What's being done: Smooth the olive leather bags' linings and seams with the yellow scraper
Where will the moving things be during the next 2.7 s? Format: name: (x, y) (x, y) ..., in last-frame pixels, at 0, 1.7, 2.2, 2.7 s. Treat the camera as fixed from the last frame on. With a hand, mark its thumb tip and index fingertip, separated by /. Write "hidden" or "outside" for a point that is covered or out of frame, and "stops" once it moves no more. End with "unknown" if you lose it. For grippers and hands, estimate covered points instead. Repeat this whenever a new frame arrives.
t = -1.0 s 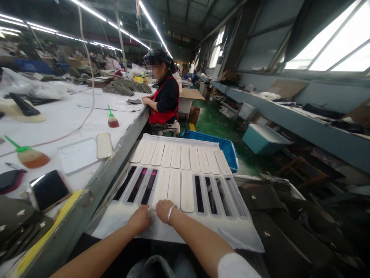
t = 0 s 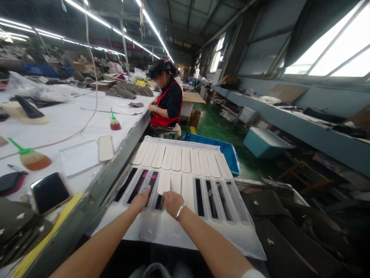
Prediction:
cream oblong base panel: (164, 183) outside outside outside
right hand: (161, 205)/(162, 199) outside outside outside

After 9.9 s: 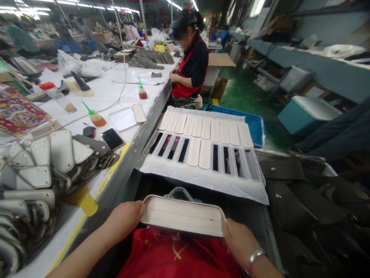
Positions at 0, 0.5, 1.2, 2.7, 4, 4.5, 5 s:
cream oblong base panel: (182, 215) (182, 217) (182, 218) (180, 219) (173, 216) (180, 218) (177, 218)
olive leather bag: (181, 228) (181, 230) (181, 230) (182, 230) (175, 223) (179, 229) (178, 232)
left hand: (146, 205)/(140, 215) (144, 200)/(140, 217) (145, 207)/(141, 218) (172, 227)/(172, 225) unknown
right hand: (223, 219)/(223, 234) (220, 219)/(223, 236) (222, 219)/(223, 234) (223, 226)/(225, 242) (212, 223)/(219, 232) (215, 220)/(223, 227) (220, 219)/(223, 215)

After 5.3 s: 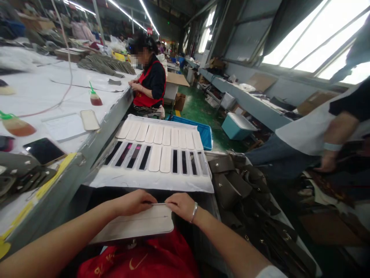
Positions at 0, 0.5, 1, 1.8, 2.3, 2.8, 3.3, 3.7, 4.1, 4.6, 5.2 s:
cream oblong base panel: (136, 224) (139, 227) (132, 226) (124, 221) (134, 223) (130, 227) (130, 226) (130, 223) (128, 222) (127, 218) (126, 215)
olive leather bag: (135, 237) (138, 237) (131, 235) (122, 230) (134, 225) (131, 236) (131, 236) (131, 234) (130, 232) (128, 228) (126, 225)
left hand: (153, 207)/(160, 209) (146, 216)/(161, 208) (133, 212)/(150, 206) (89, 217)/(110, 209) (91, 227)/(114, 213) (138, 241)/(143, 236) (140, 239)/(142, 241) (140, 235)/(139, 238) (139, 233)/(136, 236) (138, 225)/(137, 230) (118, 226)/(117, 234)
right hand: (167, 204)/(165, 206) (166, 209)/(167, 212) (155, 208)/(150, 206) (108, 209)/(106, 211) (151, 204)/(146, 205) (166, 241)/(165, 236) (167, 234)/(164, 237) (166, 231)/(173, 229) (161, 226)/(154, 247) (150, 224)/(143, 239) (142, 220)/(136, 235)

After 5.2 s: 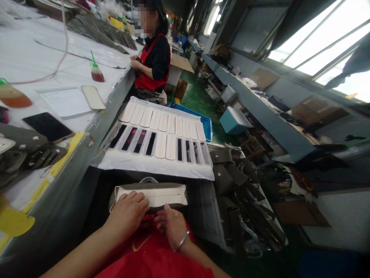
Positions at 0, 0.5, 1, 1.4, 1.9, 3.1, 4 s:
cream oblong base panel: (150, 195) (149, 195) (152, 193) (150, 193) (147, 194) (156, 208) (159, 193)
olive leather bag: (151, 205) (150, 202) (151, 200) (150, 202) (147, 202) (156, 217) (162, 199)
yellow scraper: (14, 220) (14, 220) (14, 220) (14, 220) (14, 220) (165, 189) (187, 198)
left hand: (146, 205)/(144, 211) (146, 200)/(145, 206) (131, 202)/(135, 196) (116, 204)/(115, 209) (114, 204)/(117, 204) (167, 259)/(186, 250) (185, 168)/(189, 181)
right hand: (167, 201)/(159, 213) (157, 198)/(153, 212) (147, 196)/(140, 213) (139, 197)/(130, 216) unknown

